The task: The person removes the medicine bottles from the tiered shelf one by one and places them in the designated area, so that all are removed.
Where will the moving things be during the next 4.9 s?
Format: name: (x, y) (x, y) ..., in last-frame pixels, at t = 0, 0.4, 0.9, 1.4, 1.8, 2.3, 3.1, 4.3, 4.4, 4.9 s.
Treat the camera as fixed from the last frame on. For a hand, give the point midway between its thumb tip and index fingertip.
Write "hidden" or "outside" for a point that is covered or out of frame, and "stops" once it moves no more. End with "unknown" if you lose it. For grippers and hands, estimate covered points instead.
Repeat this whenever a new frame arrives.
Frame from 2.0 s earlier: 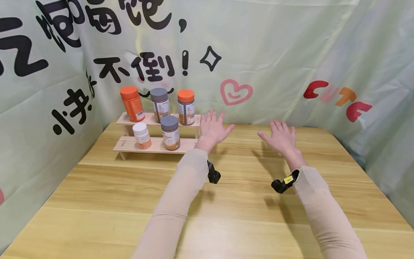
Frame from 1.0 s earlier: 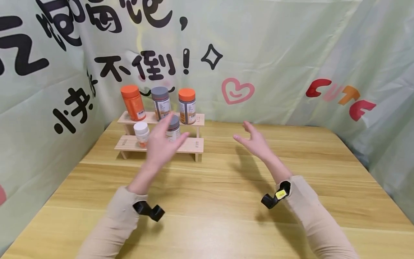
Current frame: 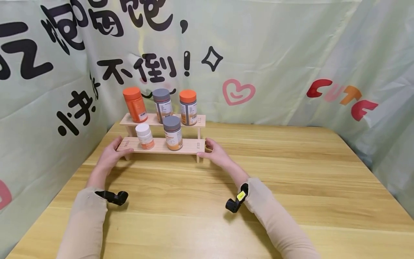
wooden two-tier shelf: (162, 135) (161, 135) (162, 135) (169, 136) (176, 139) (183, 142) (190, 144) stops
labeled bottle with orange cap: (188, 107) (188, 107) (189, 107) (196, 109) (204, 111) (212, 113) (220, 115) stops
dark bottle with gray cap: (163, 106) (163, 106) (163, 105) (170, 107) (177, 109) (185, 111) (192, 114) stops
solid orange bottle: (135, 104) (135, 104) (135, 105) (141, 105) (149, 108) (156, 110) (163, 112) stops
gray-capped bottle with white and orange label: (173, 133) (173, 133) (173, 133) (180, 135) (188, 137) (196, 140) (203, 143) stops
small white bottle: (145, 136) (145, 136) (145, 136) (152, 138) (159, 140) (166, 143) (173, 146) stops
left hand: (128, 142) (130, 143) (130, 143) (135, 144) (142, 147) (148, 150) (153, 151) stops
right hand: (205, 146) (203, 146) (204, 146) (210, 147) (218, 150) (226, 153) (233, 157) (232, 116) (227, 115) (223, 115)

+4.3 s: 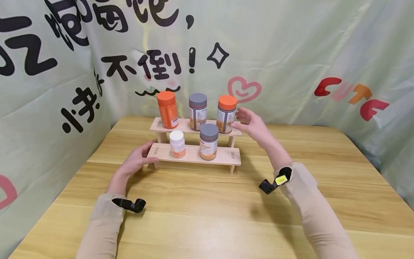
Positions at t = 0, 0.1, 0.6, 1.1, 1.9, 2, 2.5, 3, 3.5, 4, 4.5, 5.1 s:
labeled bottle with orange cap: (226, 114) (226, 114) (226, 115) (239, 111) (275, 120) (275, 123) (269, 132) (266, 134) stops
right hand: (238, 115) (233, 114) (229, 113) (243, 110) (281, 118) (281, 120) (275, 131) (271, 132) (274, 133) (285, 123) (271, 109) (239, 102)

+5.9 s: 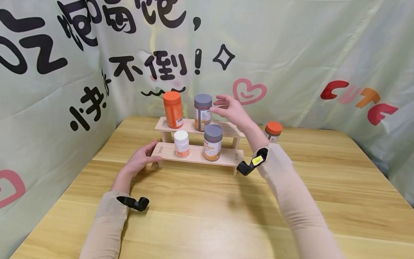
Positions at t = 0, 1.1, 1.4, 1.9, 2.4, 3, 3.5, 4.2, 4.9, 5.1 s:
dark bottle with gray cap: (203, 112) (204, 112) (210, 112) (227, 110) (255, 105) (292, 111) (302, 126) (294, 137) (292, 141) (291, 141)
right hand: (217, 102) (207, 107) (213, 107) (231, 103) (260, 98) (299, 103) (310, 119) (302, 132) (299, 135) (299, 136)

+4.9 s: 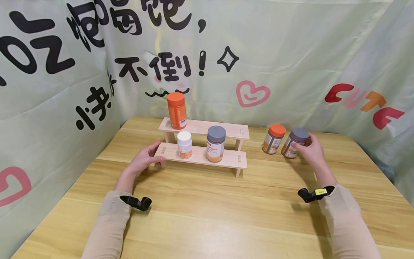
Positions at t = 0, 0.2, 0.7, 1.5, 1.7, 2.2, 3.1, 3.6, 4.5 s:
solid orange bottle: (177, 111) (177, 111) (177, 111) (177, 111) (177, 111) (177, 111) (177, 111) (177, 111) (190, 103)
right hand: (303, 138) (303, 138) (311, 132) (284, 105) (261, 98) (222, 94) (181, 101) (178, 105) (191, 97)

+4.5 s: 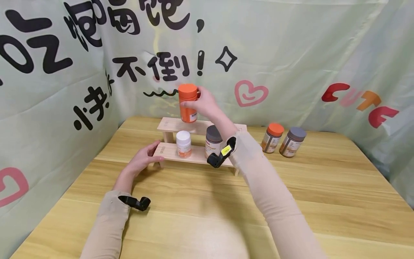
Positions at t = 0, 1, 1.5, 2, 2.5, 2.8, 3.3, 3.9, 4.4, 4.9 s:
solid orange bottle: (188, 103) (245, 100) (276, 105) (302, 112) (323, 119) (328, 124) (324, 134) (319, 143) (316, 145) (316, 145)
right hand: (190, 97) (249, 92) (280, 98) (308, 104) (329, 112) (333, 119) (329, 130) (326, 138) (324, 140) (324, 141)

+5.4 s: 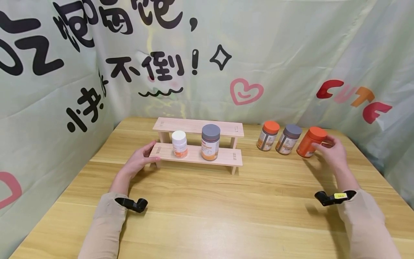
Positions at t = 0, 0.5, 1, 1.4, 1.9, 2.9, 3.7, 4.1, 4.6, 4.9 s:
gray-capped bottle with white and orange label: (210, 142) (210, 142) (210, 142) (210, 142) (210, 142) (210, 142) (216, 143) (229, 142) (249, 142) (260, 142)
right hand: (324, 139) (328, 137) (317, 130) (293, 128) (258, 128) (216, 132) (220, 133) (235, 131) (254, 130) (265, 132)

